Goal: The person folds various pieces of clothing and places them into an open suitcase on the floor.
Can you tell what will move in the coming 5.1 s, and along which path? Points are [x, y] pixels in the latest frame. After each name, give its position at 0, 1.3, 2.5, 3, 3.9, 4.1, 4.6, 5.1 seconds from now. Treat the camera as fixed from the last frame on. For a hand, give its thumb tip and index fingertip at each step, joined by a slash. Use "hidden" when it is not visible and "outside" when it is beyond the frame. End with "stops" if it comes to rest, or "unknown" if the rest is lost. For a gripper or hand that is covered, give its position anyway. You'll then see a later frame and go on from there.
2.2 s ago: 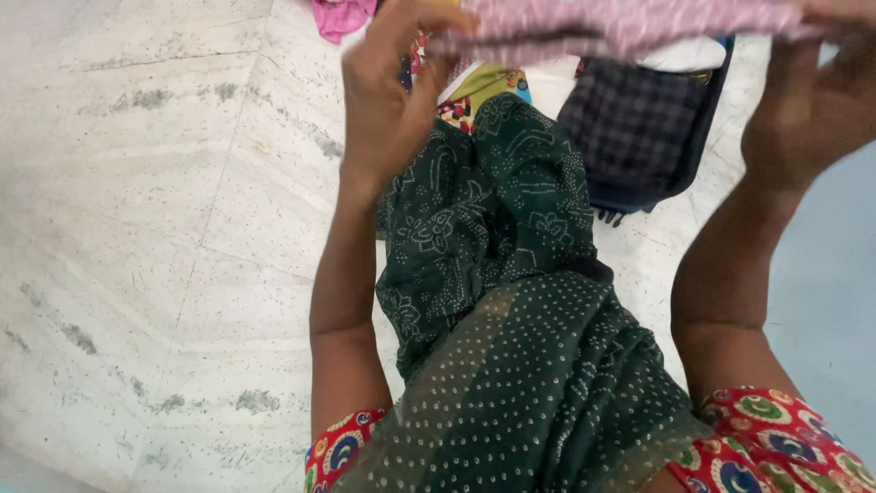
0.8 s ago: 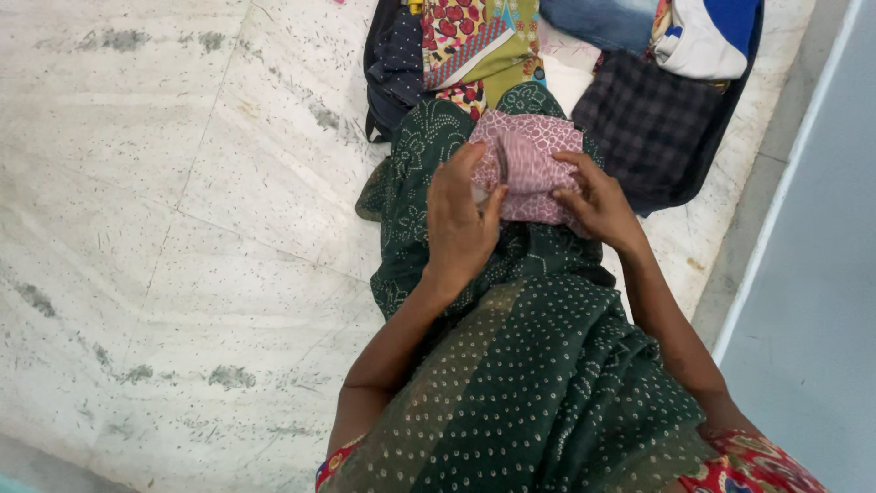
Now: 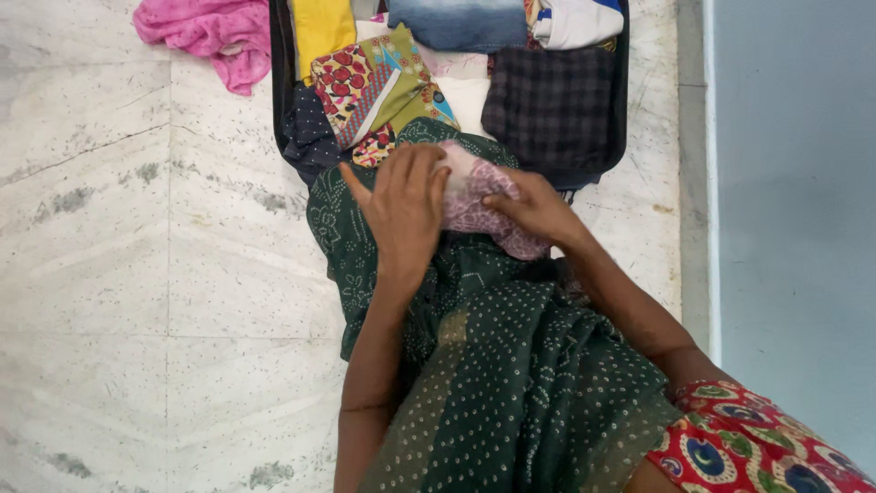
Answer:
pink and white patterned blouse: [479, 199] [564, 118] [415, 234] [428, 253] [422, 241] [425, 239] [411, 241] [462, 278]
left hand: [446, 175]/[441, 162] [408, 207]/[406, 200] [420, 233]/[388, 222] [466, 376]/[468, 350] [436, 300]/[411, 282] [435, 299]/[410, 288] [402, 283]/[383, 274] [369, 293]/[350, 217]
right hand: [486, 200]/[481, 174] [577, 139]/[601, 113] [447, 245]/[445, 220] [510, 322]/[463, 322] [434, 251]/[426, 210] [428, 270]/[407, 236] [436, 291]/[407, 249] [458, 218]/[445, 229]

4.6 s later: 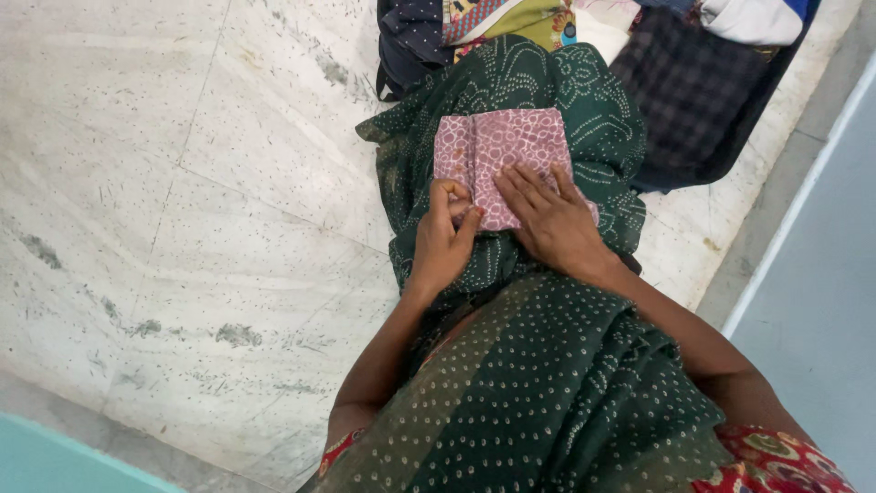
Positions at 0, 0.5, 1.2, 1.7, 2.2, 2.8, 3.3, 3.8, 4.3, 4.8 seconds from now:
pink and white patterned blouse: [506, 167] [561, 225] [548, 156] [525, 138] [517, 141] [556, 151] [709, 83] [688, 121] [674, 116] [688, 123]
olive green and red floral garment: [506, 22] [506, 22] [506, 22] [506, 22] [506, 22] [506, 22] [506, 22] [506, 22] [506, 22] outside
left hand: [479, 206]/[462, 189] [473, 198]/[465, 112] [486, 170]/[493, 152] [522, 151]/[517, 100] [487, 126]/[468, 91] [457, 111]/[456, 90] [444, 84]/[443, 71] [410, 112]/[408, 101] [380, 125]/[377, 114] [376, 143]/[374, 133]
right hand: [507, 228]/[499, 173] [579, 160]/[553, 168] [590, 148]/[623, 82] [576, 126]/[619, 69] [527, 130]/[548, 78] [512, 131]/[512, 85] [703, 83]/[718, 62] [693, 138]/[714, 128] [630, 155]/[644, 164] [522, 53]/outside

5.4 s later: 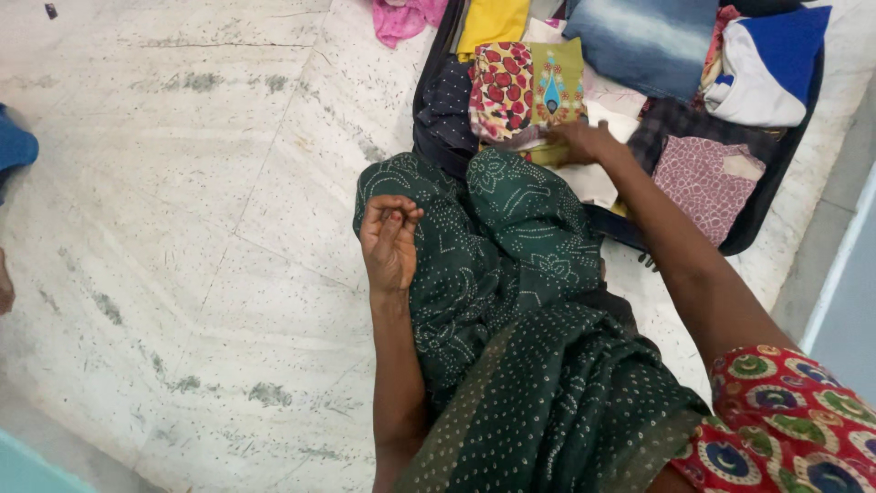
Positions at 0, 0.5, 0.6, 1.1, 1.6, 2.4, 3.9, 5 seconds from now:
olive green and red floral garment: [527, 96] [530, 85] [537, 136] [522, 243] [534, 225] [493, 271] [349, 273] [408, 263]
left hand: [398, 212]/[397, 204] [441, 207]/[448, 180] [445, 209]/[458, 170] [476, 230]/[507, 216] [346, 267]/[355, 236] [533, 292]/[473, 225] [96, 357]/[110, 286] [202, 316]/[211, 287]
right hand: [556, 156]/[551, 127] [548, 59]/[552, 55] [543, 96]/[547, 88] [503, 235]/[493, 204] [773, 232]/[776, 224] [512, 241]/[511, 232] [390, 235]/[392, 213] [445, 239]/[447, 210]

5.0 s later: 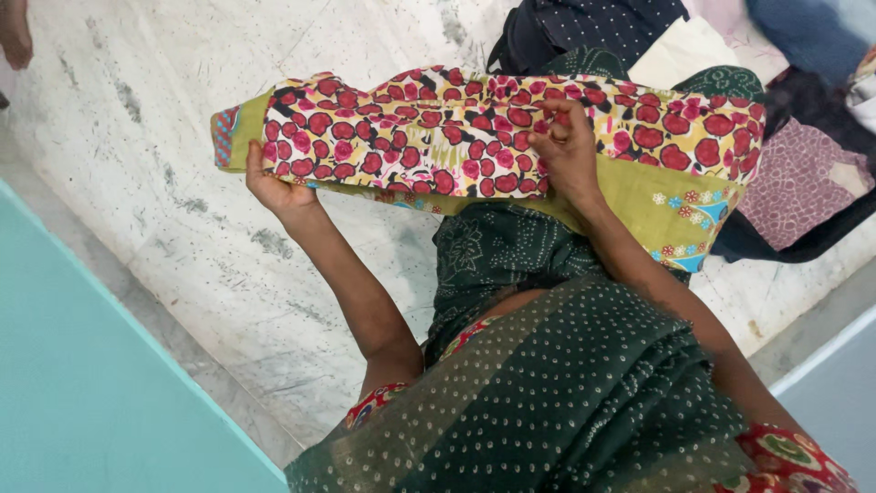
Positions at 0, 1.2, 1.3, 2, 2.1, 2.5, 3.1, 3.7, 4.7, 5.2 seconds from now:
olive green and red floral garment: [486, 148] [503, 148] [487, 140] [630, 157] [664, 165] [689, 182] [638, 180] [592, 172] [623, 176] [617, 170]
left hand: [240, 142]/[254, 115] [255, 122]/[292, 79] [217, 120]/[257, 72] [532, 94]/[610, 43] [794, 146]/[807, 95] [740, 153]/[745, 128] [526, 132]/[500, 102] [470, 134]/[470, 109] [468, 147]/[466, 117] [497, 127]/[486, 94]
right hand: [529, 137]/[543, 104] [533, 160]/[530, 140] [519, 168]/[514, 151] [720, 156]/[627, 118] [874, 171]/[773, 152] [827, 235]/[828, 200] [776, 210]/[773, 195] [732, 200]/[735, 185] [776, 225]/[843, 194] [731, 172]/[757, 149]

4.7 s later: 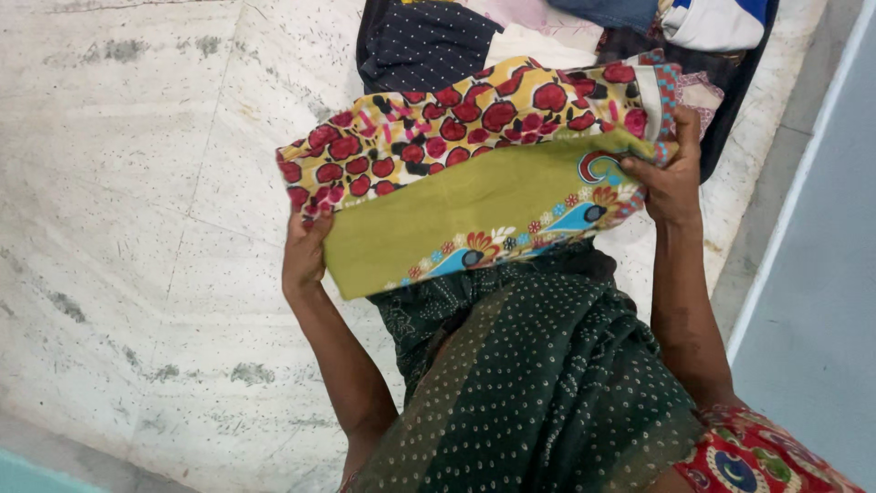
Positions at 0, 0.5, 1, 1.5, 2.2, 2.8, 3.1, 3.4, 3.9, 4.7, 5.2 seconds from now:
olive green and red floral garment: [476, 178] [472, 174] [475, 178] [464, 181] [438, 199] [454, 188] [440, 188] [384, 211] [432, 166] [452, 134] [523, 166]
left hand: [335, 210]/[325, 182] [349, 183]/[326, 159] [489, 204]/[475, 160] [364, 182]/[332, 149] [346, 204]/[317, 154] [367, 204]/[330, 186] [367, 223]/[321, 180] [322, 231]/[274, 183] [423, 152]/[393, 110] [458, 127]/[426, 65] [456, 135]/[451, 124]
right hand: [620, 166]/[659, 118] [569, 133]/[579, 105] [591, 129]/[601, 90] [522, 151]/[532, 102] [434, 190]/[404, 174] [435, 229]/[405, 172] [424, 225]/[412, 176] [475, 173]/[467, 142] [454, 162]/[450, 120] [478, 159]/[467, 114] [571, 143]/[581, 103]

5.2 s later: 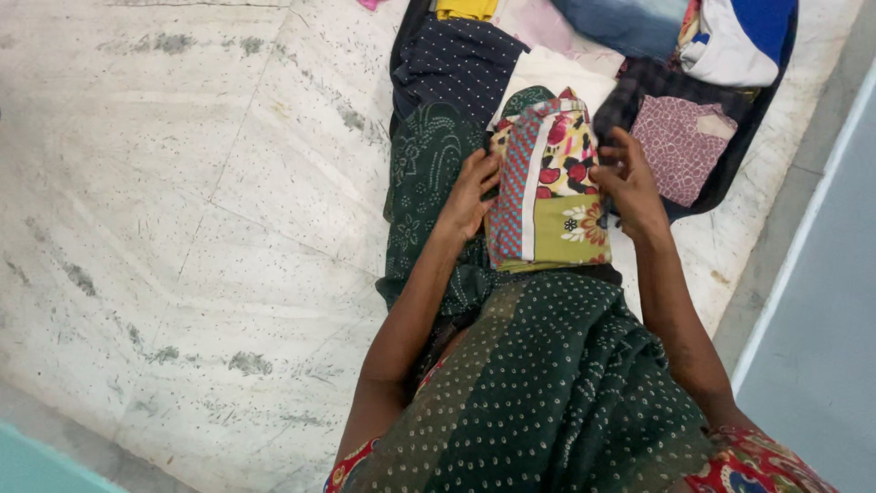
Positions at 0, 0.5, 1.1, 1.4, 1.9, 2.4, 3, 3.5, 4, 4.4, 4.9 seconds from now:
olive green and red floral garment: [547, 185] [543, 181] [549, 178] [549, 180] [539, 175] [599, 168] [568, 193] [634, 137] [710, 46] [713, 34] [717, 31]
left hand: [488, 150]/[481, 141] [478, 163]/[498, 164] [520, 170]/[521, 144] [509, 167]/[511, 144] [513, 170]/[508, 148] [624, 250]/[705, 231] [583, 454]/outside [563, 453]/outside [560, 445]/outside [617, 112]/[624, 66] [474, 78]/[466, 77]
right hand: [596, 167]/[608, 132] [508, 185]/[527, 132] [538, 233]/[550, 173] [538, 236]/[526, 197] [514, 232]/[529, 177] [644, 195]/[639, 174] [610, 203]/[597, 198] [703, 144]/[673, 111] outside [795, 25]/[768, 6] [773, 39]/[764, 15]

